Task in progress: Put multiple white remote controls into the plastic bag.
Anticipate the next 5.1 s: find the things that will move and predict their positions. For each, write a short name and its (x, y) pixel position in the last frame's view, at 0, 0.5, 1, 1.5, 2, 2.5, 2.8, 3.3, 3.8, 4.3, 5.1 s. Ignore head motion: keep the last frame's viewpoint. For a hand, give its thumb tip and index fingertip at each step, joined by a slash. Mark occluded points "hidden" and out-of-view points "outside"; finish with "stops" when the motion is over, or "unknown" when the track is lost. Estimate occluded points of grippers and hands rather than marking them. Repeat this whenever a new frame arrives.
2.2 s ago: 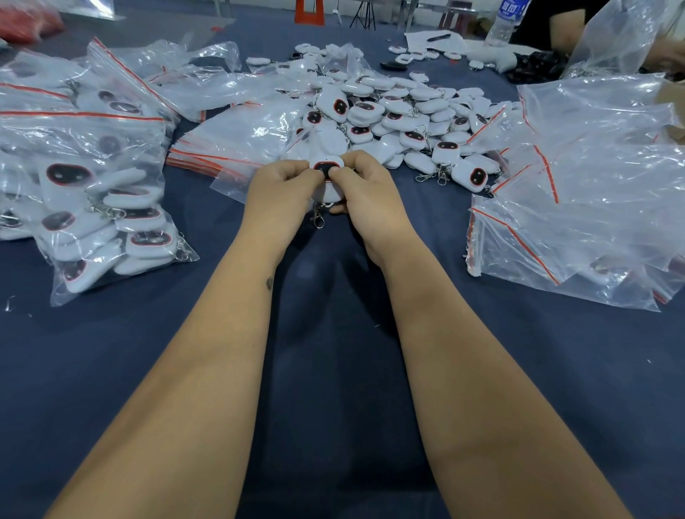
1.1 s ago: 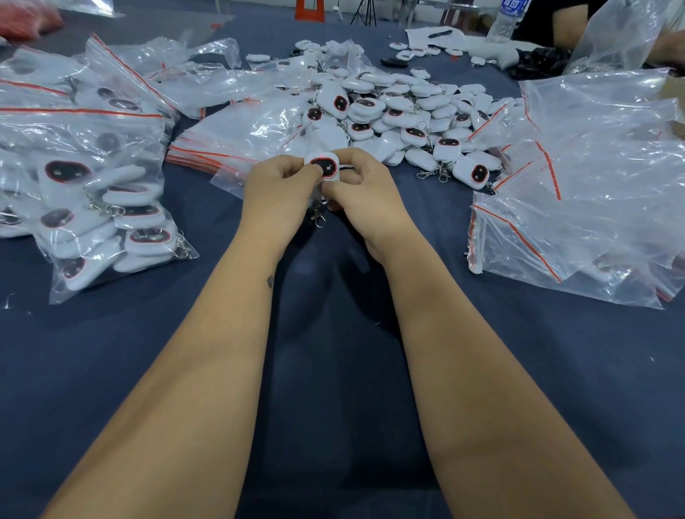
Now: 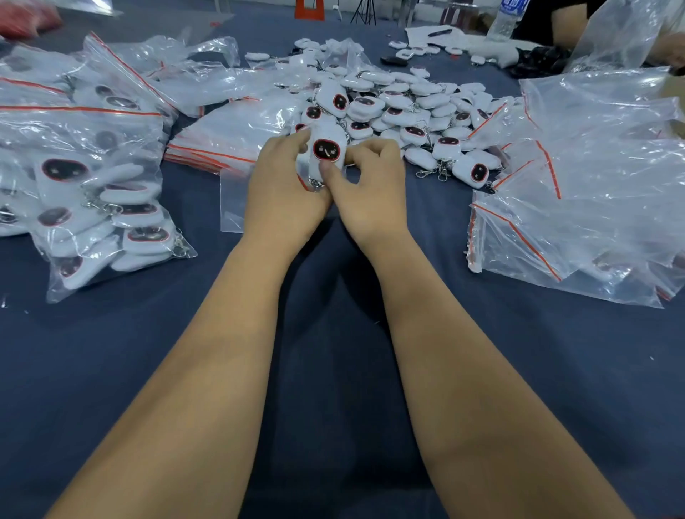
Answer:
white keychain remote control: (326, 155) (312, 168) (271, 178) (234, 187) (244, 187) stops
white keychain remote control: hidden hidden (383, 162) (390, 157) (353, 153) (330, 164) (335, 172) stops
clear zip bag with red seal: (248, 195) (246, 193) (210, 193) (228, 195) (235, 193) stops
left hand: (330, 174)/(313, 128) (332, 178)/(296, 125) (251, 172)/(247, 106) (280, 189)/(288, 165) (311, 183)/(323, 197) (329, 167)/(313, 204) (314, 182)/(315, 204) (324, 168)/(335, 178) (324, 170)/(328, 185) (325, 171)/(332, 186) (323, 169)/(332, 170)
right hand: (323, 162)/(332, 183) (333, 169)/(314, 154) (369, 167)/(377, 119) (356, 166)/(364, 148) (352, 170)/(358, 145) (342, 189)/(326, 177) (343, 179)/(353, 157) (340, 168)/(337, 160) (331, 186)/(333, 163) (332, 188)/(330, 166) (340, 180)/(330, 167)

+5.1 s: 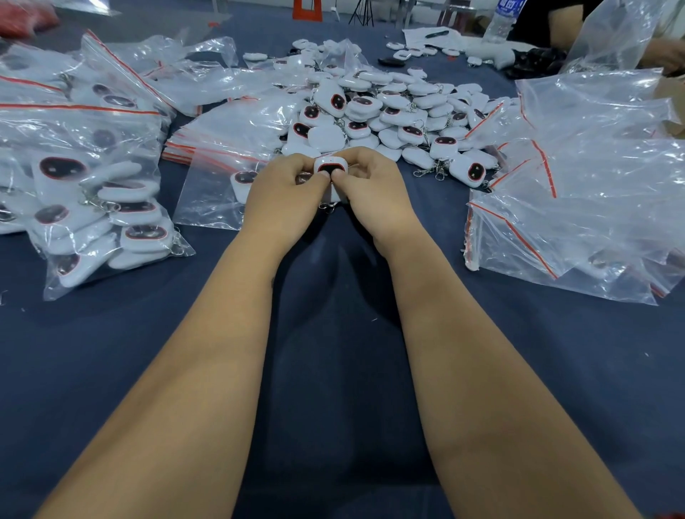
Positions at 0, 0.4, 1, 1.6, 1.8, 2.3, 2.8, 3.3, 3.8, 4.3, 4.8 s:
white keychain remote control: (243, 185) (243, 185) hidden hidden hidden hidden (221, 196) (227, 198) stops
white keychain remote control: (331, 175) (328, 176) (345, 154) (319, 171) (312, 177) (291, 179) (270, 181) (249, 184) hidden hidden hidden
white keychain remote control: (418, 157) (418, 157) (418, 157) (418, 157) (418, 157) (418, 157) (404, 156) (376, 168) (347, 163) (340, 165) (347, 159)
clear zip bag with red seal: (234, 190) (234, 190) (230, 195) (239, 201) (237, 202) (220, 191) (232, 195) (237, 195) stops
left hand: (321, 168)/(330, 169) (318, 172)/(325, 177) (295, 183)/(301, 141) (327, 183)/(313, 130) (315, 180)/(313, 127) (276, 167)/(275, 111) (285, 186)/(299, 140) (302, 189)/(315, 168) (310, 188)/(325, 172) (323, 172)/(320, 161) (316, 182)/(304, 141)
right hand: (338, 179)/(328, 166) (336, 180)/(323, 167) (353, 154)/(353, 147) (326, 165)/(319, 164) (316, 161)/(300, 154) (374, 174)/(376, 149) (367, 167)/(386, 140) (376, 173)/(373, 158) (358, 179)/(345, 157) (341, 176)/(348, 152) (339, 153)/(341, 144)

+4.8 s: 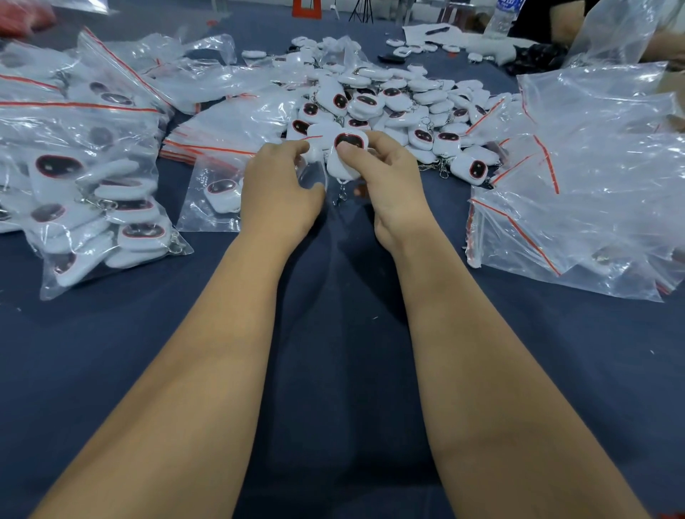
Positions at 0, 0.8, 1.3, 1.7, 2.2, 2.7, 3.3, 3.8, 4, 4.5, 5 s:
white keychain remote control: (224, 196) (224, 196) (224, 196) (224, 196) (224, 196) (224, 196) (229, 198) (235, 200) (230, 202) (214, 207) (202, 207)
white keychain remote control: (347, 155) (332, 167) (331, 171) (333, 172) (330, 171) (331, 171) (353, 140) (299, 178) (280, 192) (269, 190) hidden
white keychain remote control: (469, 168) (469, 168) (469, 168) (469, 168) (469, 168) (469, 168) (469, 168) (469, 168) (469, 168) (469, 168) (385, 177)
clear zip bag with red seal: (236, 193) (236, 193) (236, 193) (236, 193) (236, 193) (236, 193) (241, 193) (261, 194) (277, 192) (255, 195) (246, 198)
left hand: (315, 179)/(303, 138) (323, 165)/(331, 160) (321, 162)/(328, 166) (325, 164)/(331, 171) (321, 165)/(325, 169) (322, 164)/(326, 171) (320, 188)/(314, 141) (306, 162)/(299, 88) (218, 123)/(212, 99) (344, 142)/(358, 138) (306, 165)/(326, 152)
right hand: (339, 150)/(341, 140) (330, 180)/(324, 160) (339, 172)/(324, 158) (340, 173)/(327, 160) (336, 173)/(322, 158) (337, 176)/(323, 156) (353, 150)/(359, 135) (328, 168)/(317, 178) (334, 180)/(325, 178) (411, 165)/(407, 142) (391, 186)/(392, 194)

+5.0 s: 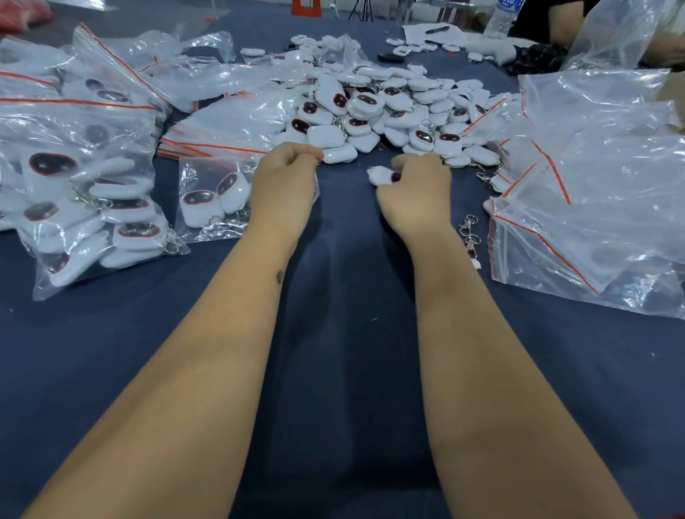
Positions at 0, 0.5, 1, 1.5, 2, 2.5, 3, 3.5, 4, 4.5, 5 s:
white keychain remote control: (384, 177) (352, 170) (348, 156) (347, 151) (347, 161) (341, 167) (339, 171) (339, 171) (338, 173) (353, 150) (365, 130)
left hand: (304, 164)/(324, 151) (319, 181)/(332, 152) (339, 175)/(342, 174) (338, 179)/(347, 166) (343, 171)/(344, 146) (336, 169)/(347, 160) (331, 164)/(347, 163) (332, 159)/(345, 162) (329, 158)/(337, 161) (305, 166)/(309, 150) (302, 167)/(297, 146)
right hand: (390, 186)/(391, 193) (351, 193)/(349, 157) (357, 169)/(349, 137) (349, 169)/(346, 131) (344, 185)/(343, 145) (345, 191)/(337, 153) (346, 170)/(330, 153) (344, 171)/(331, 156) (346, 177)/(329, 158) (355, 155)/(357, 140) (363, 136)/(371, 129)

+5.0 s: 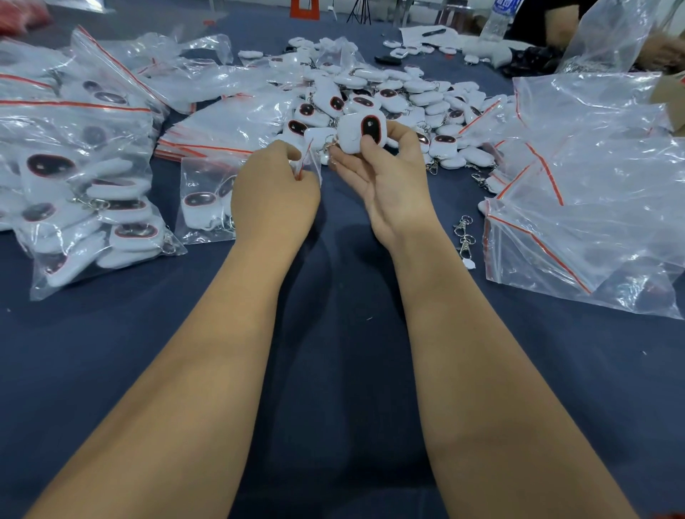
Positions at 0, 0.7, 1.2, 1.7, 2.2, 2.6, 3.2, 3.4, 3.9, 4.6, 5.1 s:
white keychain remote control: (201, 210) (217, 210) (214, 209) (193, 204) stops
white keychain remote control: (227, 195) (235, 195) (241, 194) (215, 183) stops
white keychain remote control: (361, 132) (336, 177) (307, 182) (278, 187) hidden hidden hidden hidden hidden hidden hidden
white keychain remote control: hidden hidden hidden (329, 157) (339, 172) (332, 166) (339, 170) (339, 170) (337, 176) (331, 177) (338, 158)
clear zip bag with red seal: (231, 197) (245, 198) (252, 200) (258, 199) (241, 195) stops
left hand: (299, 169)/(294, 148) (317, 145)/(320, 124) (314, 170)/(323, 157) (341, 217)/(336, 143) (320, 191)/(317, 168) (340, 182)/(338, 146) (318, 176)/(341, 140) (330, 175)/(343, 147) (323, 165)/(330, 161) (324, 167)/(322, 173) (307, 161)/(323, 146)
right hand: (359, 138)/(367, 131) (318, 183)/(308, 186) (347, 180)/(329, 167) (336, 171)/(338, 135) (335, 182)/(349, 171) (336, 155)/(345, 162) (336, 191)/(337, 159) (338, 193)/(339, 164) (346, 175)/(331, 167) (342, 177)/(326, 167) (341, 157)/(341, 152)

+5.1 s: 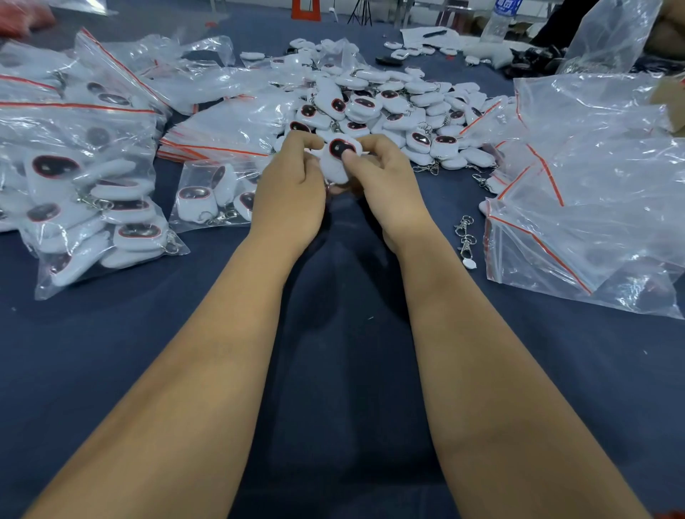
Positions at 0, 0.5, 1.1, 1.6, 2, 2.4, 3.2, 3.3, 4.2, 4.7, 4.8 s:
white keychain remote control: (197, 203) (197, 203) (205, 206) (223, 213) (216, 217) (206, 214) (188, 209) stops
white keychain remote control: (245, 203) hidden hidden hidden (295, 212) (289, 215) (236, 211) stops
white keychain remote control: (339, 158) (357, 154) (362, 136) (342, 145) (318, 176) (305, 190) hidden hidden hidden hidden hidden
white keychain remote control: hidden hidden hidden hidden hidden hidden hidden hidden (363, 179) (352, 153) (350, 154)
clear zip bag with red seal: (244, 195) (230, 195) (233, 196) (263, 198) (283, 194) (278, 196) (235, 194) stops
left hand: (309, 161)/(325, 146) (304, 173)/(294, 159) (307, 162)/(301, 140) (314, 143)/(312, 122) (247, 112)/(284, 105) (203, 118)/(230, 112) (313, 191)/(308, 177) (307, 186)/(306, 172) (304, 187)/(322, 160) (343, 180)/(344, 145) (342, 174)/(346, 147)
right hand: (342, 157)/(342, 153) (351, 165)/(351, 150) (350, 148)/(356, 136) (330, 155)/(332, 160) (337, 171)/(329, 191) (325, 186)/(331, 200) (391, 157)/(404, 126) (386, 153)/(402, 108) (350, 187)/(342, 190) (340, 160)/(358, 141) (342, 152)/(354, 141)

